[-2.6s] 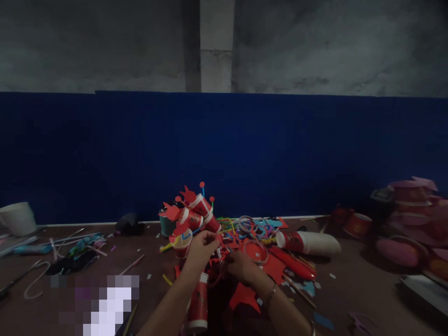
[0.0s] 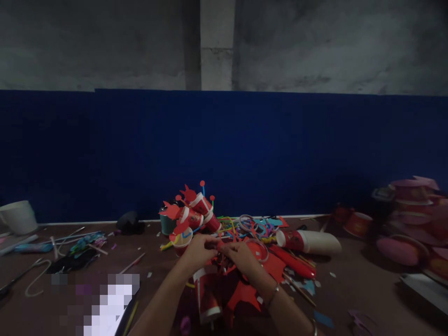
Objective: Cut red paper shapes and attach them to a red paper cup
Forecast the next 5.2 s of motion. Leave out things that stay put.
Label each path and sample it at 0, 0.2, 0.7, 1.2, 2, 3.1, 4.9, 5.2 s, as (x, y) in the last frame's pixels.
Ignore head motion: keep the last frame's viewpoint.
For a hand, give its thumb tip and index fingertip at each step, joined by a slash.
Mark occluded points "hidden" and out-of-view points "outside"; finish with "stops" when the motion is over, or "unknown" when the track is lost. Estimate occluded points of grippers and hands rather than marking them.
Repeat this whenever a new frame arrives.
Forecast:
red paper cup with red cutout and straws: (208, 293) (217, 288) (222, 279) (225, 275) (233, 276) (239, 253) (232, 253) (235, 262)
right hand: (219, 243)/(222, 261) (223, 239)/(226, 256) (229, 236)/(233, 251) (235, 238)/(236, 242) (238, 248)/(241, 248) (251, 224)/(258, 220) (242, 227)/(243, 232) (237, 231)/(237, 234)

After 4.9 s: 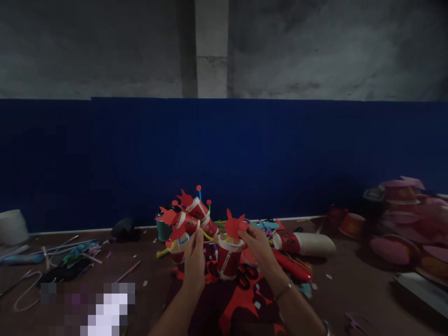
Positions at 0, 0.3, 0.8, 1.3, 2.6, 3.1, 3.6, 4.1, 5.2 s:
red paper cup with red cutout and straws: (229, 258) (231, 266) (228, 269) (228, 269) (221, 270) (206, 258) (203, 257) (225, 300) (225, 300)
left hand: (203, 230)/(208, 228) (217, 235)/(217, 232) (216, 235)/(217, 233) (217, 235)/(216, 232) (214, 233)/(212, 235) (201, 225)/(199, 226) (196, 223)/(195, 225) (215, 262)/(218, 248) (215, 234)/(217, 235)
right hand: (239, 231)/(239, 236) (233, 235)/(233, 238) (232, 237)/(231, 239) (231, 237)/(229, 237) (231, 231)/(225, 236) (211, 279)/(205, 261) unknown

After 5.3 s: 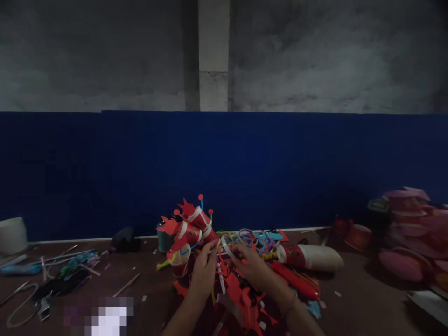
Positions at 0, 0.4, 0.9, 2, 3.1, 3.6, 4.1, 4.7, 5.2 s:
right hand: (231, 256)/(229, 259) (228, 259)/(226, 265) (229, 261)/(226, 267) (229, 253)/(232, 260) (227, 249)/(230, 256) (222, 264)/(221, 270) (225, 272)/(217, 274) (223, 275)/(218, 271) (226, 261)/(228, 264)

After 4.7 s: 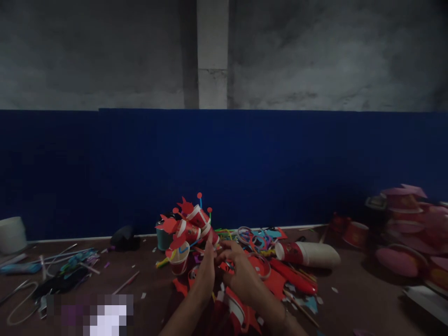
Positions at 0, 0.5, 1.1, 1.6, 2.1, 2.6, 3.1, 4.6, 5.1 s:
left hand: (210, 238)/(214, 231) (228, 252)/(222, 261) (227, 248)/(223, 260) (228, 252)/(224, 259) (226, 251)/(224, 259) (227, 253)/(227, 262) (223, 252)/(221, 260) (204, 262)/(202, 268) (214, 279)/(217, 279)
right hand: (221, 272)/(216, 268) (225, 258)/(227, 260) (226, 255)/(228, 264) (227, 248)/(227, 261) (229, 248)/(226, 247) (229, 251)/(225, 258) (242, 248)/(238, 246) (232, 249)/(230, 246) (226, 263)/(227, 264)

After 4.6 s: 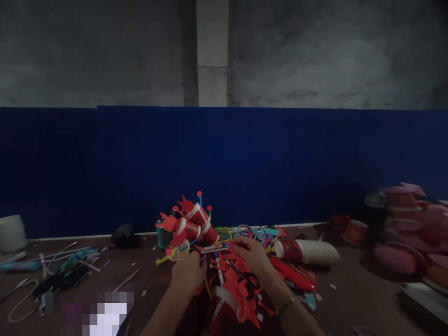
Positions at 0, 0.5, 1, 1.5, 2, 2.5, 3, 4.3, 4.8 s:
red paper cup with red cutout and straws: (224, 311) (224, 311) (223, 319) (222, 319) (222, 319) (221, 315) (219, 295) (232, 287) (228, 278)
left hand: (204, 260)/(203, 265) (214, 276)/(217, 276) (219, 281)/(220, 277) (219, 280)/(221, 275) (223, 280)/(225, 281) (220, 260)/(212, 265) (212, 244)/(209, 255) (221, 254)/(218, 262) (221, 247)/(221, 244)
right hand: (232, 247)/(230, 244) (226, 260)/(227, 261) (223, 267)/(228, 268) (225, 268)/(229, 267) (223, 270)/(227, 270) (227, 262)/(229, 265) (239, 268)/(240, 270) (234, 253)/(237, 256) (234, 243)/(235, 248)

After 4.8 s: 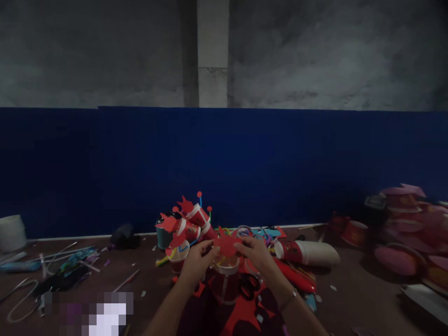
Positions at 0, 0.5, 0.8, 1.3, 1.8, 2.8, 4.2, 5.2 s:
red paper cup with red cutout and straws: (227, 278) (227, 266) (227, 261) (222, 258) (229, 268) (220, 260) (218, 262) (216, 267)
left hand: (221, 248)/(221, 245) (234, 273)/(222, 237) (235, 269)/(221, 235) (236, 263)/(207, 229) (249, 291)/(223, 234) (228, 257)/(209, 230) (222, 254)/(219, 251) (210, 237)/(210, 236)
right hand: (233, 244)/(234, 249) (236, 237)/(236, 241) (236, 237)/(236, 241) (230, 248)/(224, 248) (233, 267)/(228, 274) (241, 238)/(240, 231) (220, 281)/(217, 239) (224, 247)/(221, 240)

